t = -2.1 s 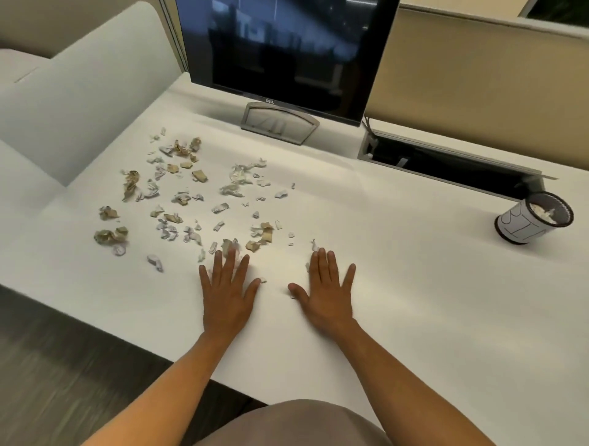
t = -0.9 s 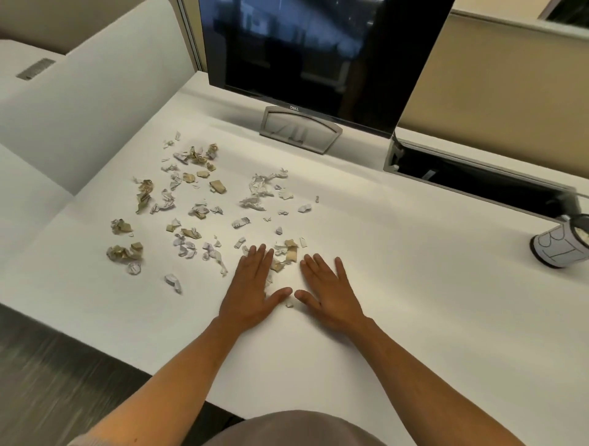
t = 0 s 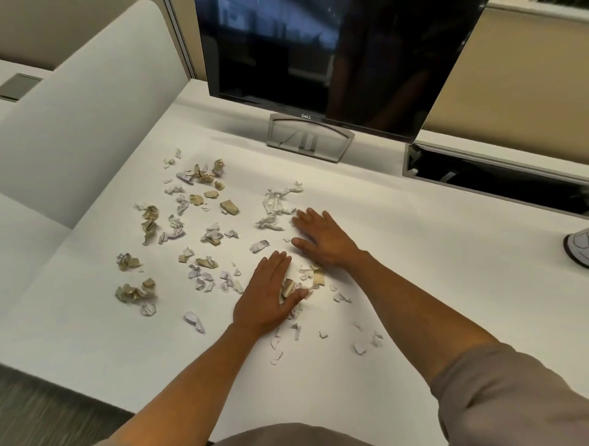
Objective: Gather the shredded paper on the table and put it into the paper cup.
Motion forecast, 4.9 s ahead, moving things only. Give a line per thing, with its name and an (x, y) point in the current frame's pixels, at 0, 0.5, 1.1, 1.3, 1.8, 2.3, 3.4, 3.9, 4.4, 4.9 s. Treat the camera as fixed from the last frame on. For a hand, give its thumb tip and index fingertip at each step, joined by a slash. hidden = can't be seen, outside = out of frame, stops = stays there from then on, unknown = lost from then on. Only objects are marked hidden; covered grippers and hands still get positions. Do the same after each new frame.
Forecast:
bunch of shredded paper scraps: (302, 282) (300, 294) (310, 298) (309, 295) (304, 301) (309, 310) (325, 297) (437, 292) outside outside
left hand: (303, 289)/(286, 255) (310, 302)/(297, 263) (309, 343)/(284, 291) (312, 330)/(289, 284) (315, 320)/(309, 269) (287, 348)/(311, 280) (311, 301)/(312, 297) (410, 295)/(412, 294) (575, 281)/(582, 282) outside
right hand: (295, 239)/(295, 216) (313, 293)/(304, 274) (329, 335)/(354, 300) (315, 315)/(332, 282) (315, 297)/(314, 272) (326, 347)/(329, 282) (344, 308)/(343, 313) (456, 302)/(457, 310) outside outside

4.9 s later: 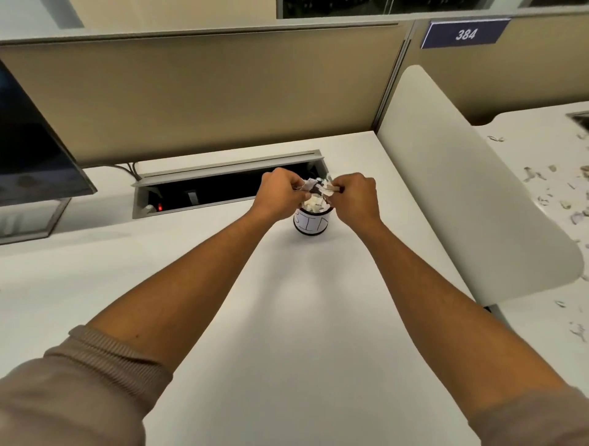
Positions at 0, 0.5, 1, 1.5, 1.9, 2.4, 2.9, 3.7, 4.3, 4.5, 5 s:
bunch of shredded paper scraps: (318, 187) (319, 188) hidden hidden hidden (312, 201) (312, 201) hidden hidden hidden hidden
left hand: (307, 194)/(306, 195) (315, 183)/(315, 182) (324, 203)/(325, 194) (320, 199)/(318, 196) (323, 196)/(321, 193) (227, 239)/(231, 234) (43, 399)/(39, 376) outside outside outside outside
right hand: (335, 194)/(329, 193) (332, 186)/(325, 178) (332, 197)/(333, 189) (331, 198)/(335, 194) (337, 198)/(338, 197) (286, 235)/(280, 238) (125, 354)/(140, 322) outside outside outside outside

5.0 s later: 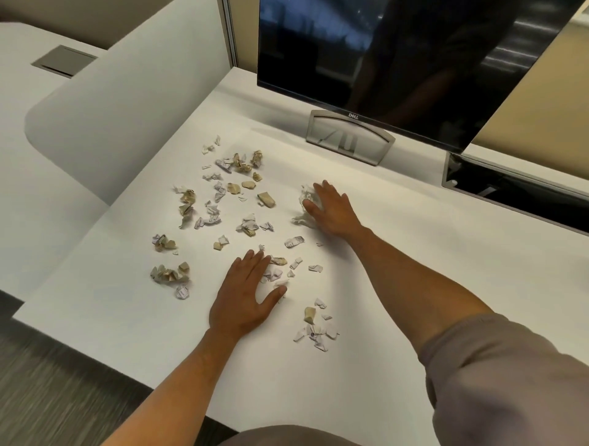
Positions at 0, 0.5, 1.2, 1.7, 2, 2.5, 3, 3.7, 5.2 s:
bunch of white shredded paper: (290, 253) (286, 273) (304, 311) (299, 305) (302, 305) (307, 303) (365, 288) outside hidden
left hand: (282, 286)/(268, 255) (283, 288)/(268, 254) (301, 353)/(304, 286) (284, 349)/(277, 274) (305, 335)/(305, 288) (291, 308)/(297, 301) (359, 298)/(362, 287) outside outside
right hand: (307, 202)/(316, 186) (299, 268)/(292, 246) (317, 355)/(322, 283) (314, 349)/(328, 286) (297, 331)/(304, 296) (312, 314)/(318, 320) (376, 300)/(384, 300) outside outside

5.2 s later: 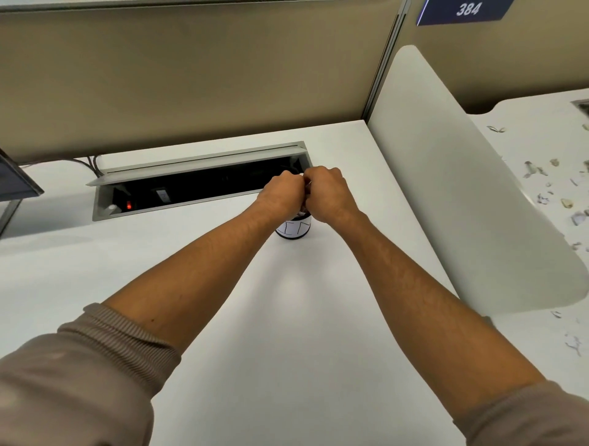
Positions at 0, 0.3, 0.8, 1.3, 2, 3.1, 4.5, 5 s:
left hand: (292, 196)/(296, 195) (292, 195)/(291, 199) (292, 201)/(294, 199) (287, 204)/(291, 196) (211, 245)/(220, 235) outside outside outside
right hand: (312, 195)/(305, 189) (305, 196)/(303, 186) (305, 199)/(298, 198) (306, 194)/(308, 191) (299, 243)/(295, 237) (61, 390)/(108, 338) outside outside

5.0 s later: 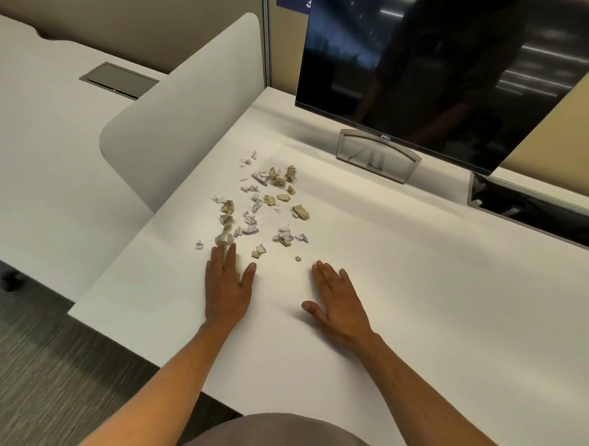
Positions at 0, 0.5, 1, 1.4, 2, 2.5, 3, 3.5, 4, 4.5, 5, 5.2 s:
bunch of tan and white shredded paper: (260, 211) (257, 215) (263, 211) (269, 208) (273, 215) (265, 229) (267, 235) (265, 241) (284, 268) (294, 266) (294, 264) (291, 270)
left hand: (251, 265)/(232, 245) (228, 234)/(212, 220) (257, 228)/(257, 208) (261, 171)/(253, 156) (266, 193)/(271, 184) (251, 202)/(255, 199) (238, 203)/(236, 197) (258, 226)/(260, 215) (273, 250)/(280, 240) (274, 285)/(263, 262) (296, 285)/(281, 240) (288, 297)/(294, 240)
right hand: (304, 301)/(316, 265) (294, 231)/(308, 209) (284, 225)/(292, 202) (281, 182)/(296, 164) (272, 202)/(280, 181) (280, 207)/(285, 189) (266, 191)/(274, 172) (272, 229)/(269, 212) (296, 265)/(296, 240) (308, 300)/(331, 269) (297, 286)/(320, 244) (291, 290)/(300, 244)

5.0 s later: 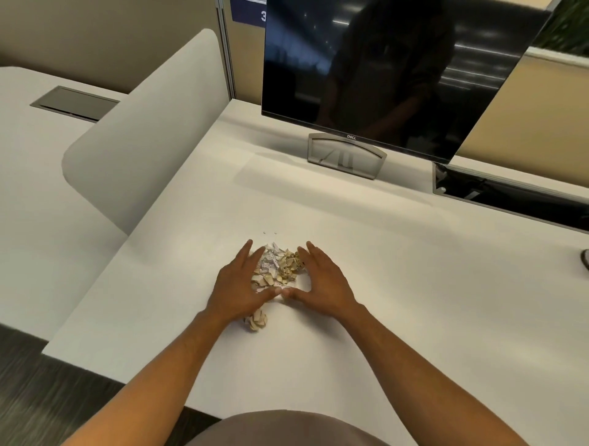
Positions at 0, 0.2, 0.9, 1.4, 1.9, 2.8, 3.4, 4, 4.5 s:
bunch of tan and white shredded paper: (278, 268) (276, 275) (285, 271) (336, 259) (446, 278) outside outside outside outside
left hand: (282, 287)/(262, 246) (275, 301)/(275, 244) (278, 273)/(276, 272) (315, 257)/(317, 254) (428, 275)/(435, 274) outside outside outside outside
right hand: (283, 288)/(301, 245) (278, 293)/(281, 248) (306, 278)/(296, 274) (347, 267)/(348, 259) (458, 284)/(458, 277) outside outside outside outside

